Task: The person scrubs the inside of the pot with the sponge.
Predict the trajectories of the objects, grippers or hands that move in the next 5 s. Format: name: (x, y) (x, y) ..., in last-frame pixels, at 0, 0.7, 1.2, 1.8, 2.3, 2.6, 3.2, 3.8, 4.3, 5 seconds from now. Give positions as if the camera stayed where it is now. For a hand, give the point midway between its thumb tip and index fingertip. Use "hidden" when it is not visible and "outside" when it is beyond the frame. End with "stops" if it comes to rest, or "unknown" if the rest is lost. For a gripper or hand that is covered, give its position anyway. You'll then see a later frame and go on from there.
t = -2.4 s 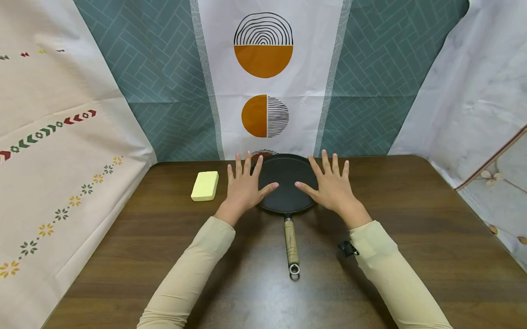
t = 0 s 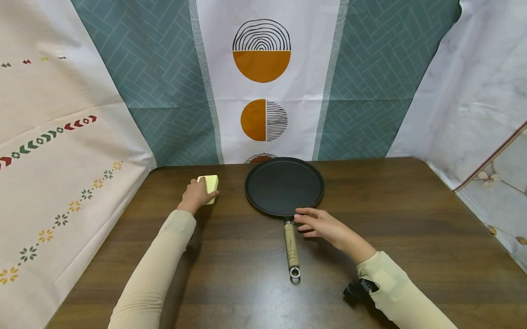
yellow sponge: (207, 188) (210, 187) (217, 179) (235, 175) (255, 174) (266, 177) (276, 184) (277, 188) (283, 192) (291, 196)
left hand: (207, 186) (208, 188) (217, 180) (237, 176) (258, 178) (269, 181) (279, 189) (280, 194) (283, 200) (290, 205)
right hand: (294, 214) (288, 229) stops

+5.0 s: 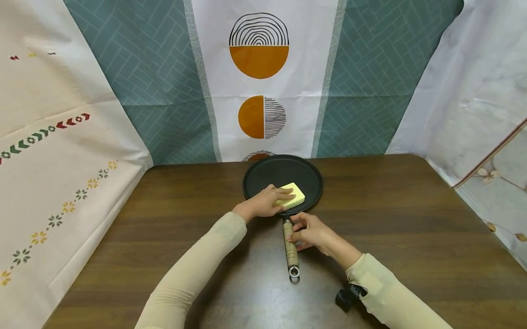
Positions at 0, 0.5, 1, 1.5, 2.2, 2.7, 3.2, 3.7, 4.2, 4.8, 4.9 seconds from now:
yellow sponge: (289, 196) (296, 197) (298, 197) (301, 197) (305, 193) (307, 190) (308, 188) (309, 186) (309, 183) stops
left hand: (289, 203) (296, 204) (298, 204) (301, 203) (306, 199) (308, 196) (310, 193) (311, 190) (312, 187) stops

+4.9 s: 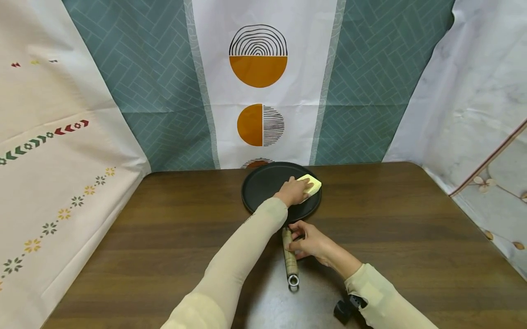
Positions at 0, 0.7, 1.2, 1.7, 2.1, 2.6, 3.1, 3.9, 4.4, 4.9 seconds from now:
yellow sponge: (307, 186) (306, 182) (302, 176) (295, 173) (278, 170) (270, 172) (265, 174) (262, 177) (262, 181) (261, 184)
left hand: (310, 190) (309, 186) (304, 180) (298, 175) (282, 172) (274, 174) (269, 175) (265, 178) (264, 182) (265, 187)

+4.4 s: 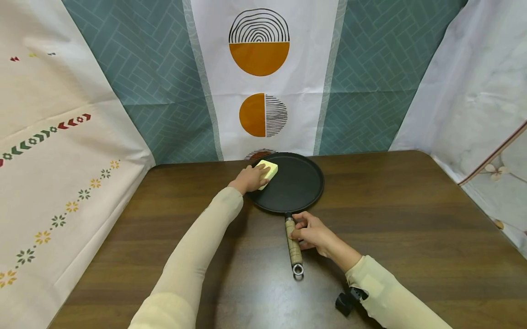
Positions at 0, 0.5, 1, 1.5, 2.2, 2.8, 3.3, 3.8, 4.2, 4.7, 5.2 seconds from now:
yellow sponge: (265, 173) (265, 176) (267, 181) (273, 188) (291, 191) (307, 188) (307, 184) (290, 175) (273, 173) (262, 169) (234, 169)
left hand: (268, 174) (268, 178) (271, 184) (277, 193) (295, 197) (311, 193) (311, 188) (294, 177) (277, 173) (265, 168) (238, 167)

